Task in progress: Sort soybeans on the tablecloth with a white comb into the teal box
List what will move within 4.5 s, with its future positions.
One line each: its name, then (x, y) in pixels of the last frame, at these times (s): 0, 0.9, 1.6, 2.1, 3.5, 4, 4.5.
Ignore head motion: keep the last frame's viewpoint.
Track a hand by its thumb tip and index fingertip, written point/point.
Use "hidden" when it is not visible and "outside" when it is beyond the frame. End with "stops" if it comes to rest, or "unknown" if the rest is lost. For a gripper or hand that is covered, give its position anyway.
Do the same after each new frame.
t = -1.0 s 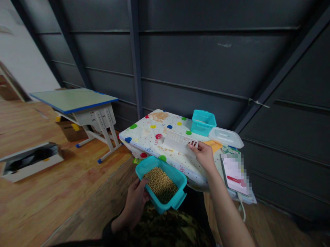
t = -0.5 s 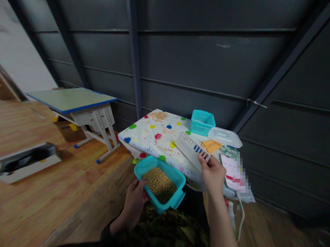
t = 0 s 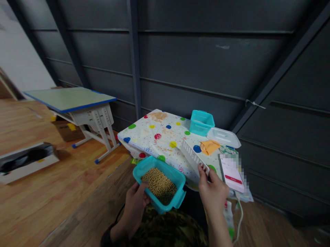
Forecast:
teal box of soybeans: (159, 184) (154, 180) (150, 177) (151, 177) hidden hidden hidden
white slotted comb: (194, 158) (172, 160) (166, 154) (167, 150) (162, 143) (155, 146) (159, 148)
left hand: (152, 181)/(148, 181) (148, 177)/(145, 177) (144, 176)/(141, 176) (143, 176)/(140, 175) unknown
right hand: (201, 167)/(199, 167) (179, 172)/(174, 169) (174, 165)/(169, 162) (176, 158)/(172, 155) (168, 147)/(166, 147) (162, 150)/(159, 150) (166, 152)/(166, 159)

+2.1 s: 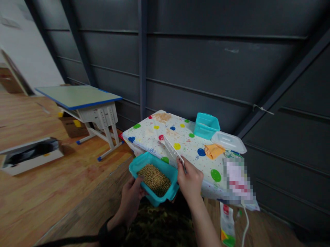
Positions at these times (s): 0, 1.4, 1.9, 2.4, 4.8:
teal box of soybeans: (154, 178) hidden hidden hidden (144, 178)
white slotted comb: (173, 152) (167, 144) (160, 147) (164, 149) (186, 133)
right hand: (181, 161)/(177, 157) (173, 148)/(171, 149) (168, 151)/(164, 151) (171, 154)/(171, 161) (191, 136)/(192, 134)

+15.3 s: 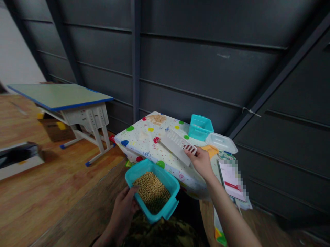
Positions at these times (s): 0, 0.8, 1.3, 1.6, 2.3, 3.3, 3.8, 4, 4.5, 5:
teal box of soybeans: (152, 190) (150, 189) (150, 189) (150, 189) (150, 189) (150, 188) (147, 187) stops
white slotted comb: (177, 145) (170, 150) (171, 152) (172, 153) (175, 154) (173, 154) (171, 132) (169, 132) (167, 131) (165, 131)
left hand: (144, 187)/(139, 183) (140, 188)/(135, 183) (141, 188)/(136, 183) (140, 186)/(136, 182) (141, 188)/(136, 182) (140, 185)/(137, 182) (139, 187)/(134, 183) stops
right hand: (186, 149)/(188, 155) (178, 152)/(183, 159) (179, 155)/(184, 162) (180, 156)/(184, 163) (183, 157)/(188, 165) (183, 158)/(188, 166) (176, 135)/(179, 139) (174, 135)/(176, 138) (172, 133)/(172, 136) (170, 133)/(171, 135)

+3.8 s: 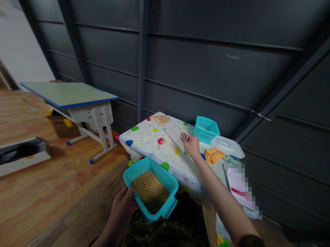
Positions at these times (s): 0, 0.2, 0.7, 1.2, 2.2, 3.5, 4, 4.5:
teal box of soybeans: (151, 189) (149, 188) (149, 188) (149, 188) (149, 188) hidden hidden (144, 184)
white slotted comb: (176, 134) (174, 134) (172, 133) (170, 133) (169, 138) (163, 142) (163, 143) (162, 145)
right hand: (181, 137)/(184, 141) (179, 136)/(180, 140) (177, 134)/(177, 137) (175, 135)/(176, 137) (174, 139)/(176, 143) (169, 142)/(172, 147) (169, 144)/(171, 149) (168, 146)/(171, 151)

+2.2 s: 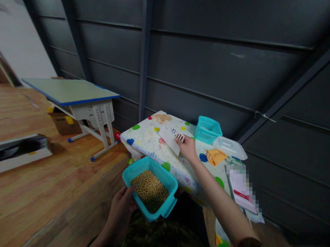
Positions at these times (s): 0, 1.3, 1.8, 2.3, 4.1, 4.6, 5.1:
teal box of soybeans: (150, 188) hidden hidden (144, 183) hidden (143, 181) (143, 182)
white slotted comb: (171, 137) (165, 141) (164, 143) (164, 145) (161, 147) stops
right hand: (176, 139)/(178, 143) (171, 142)/(173, 146) (171, 144)/(172, 149) (170, 145)/(173, 151) (167, 149)/(169, 153) stops

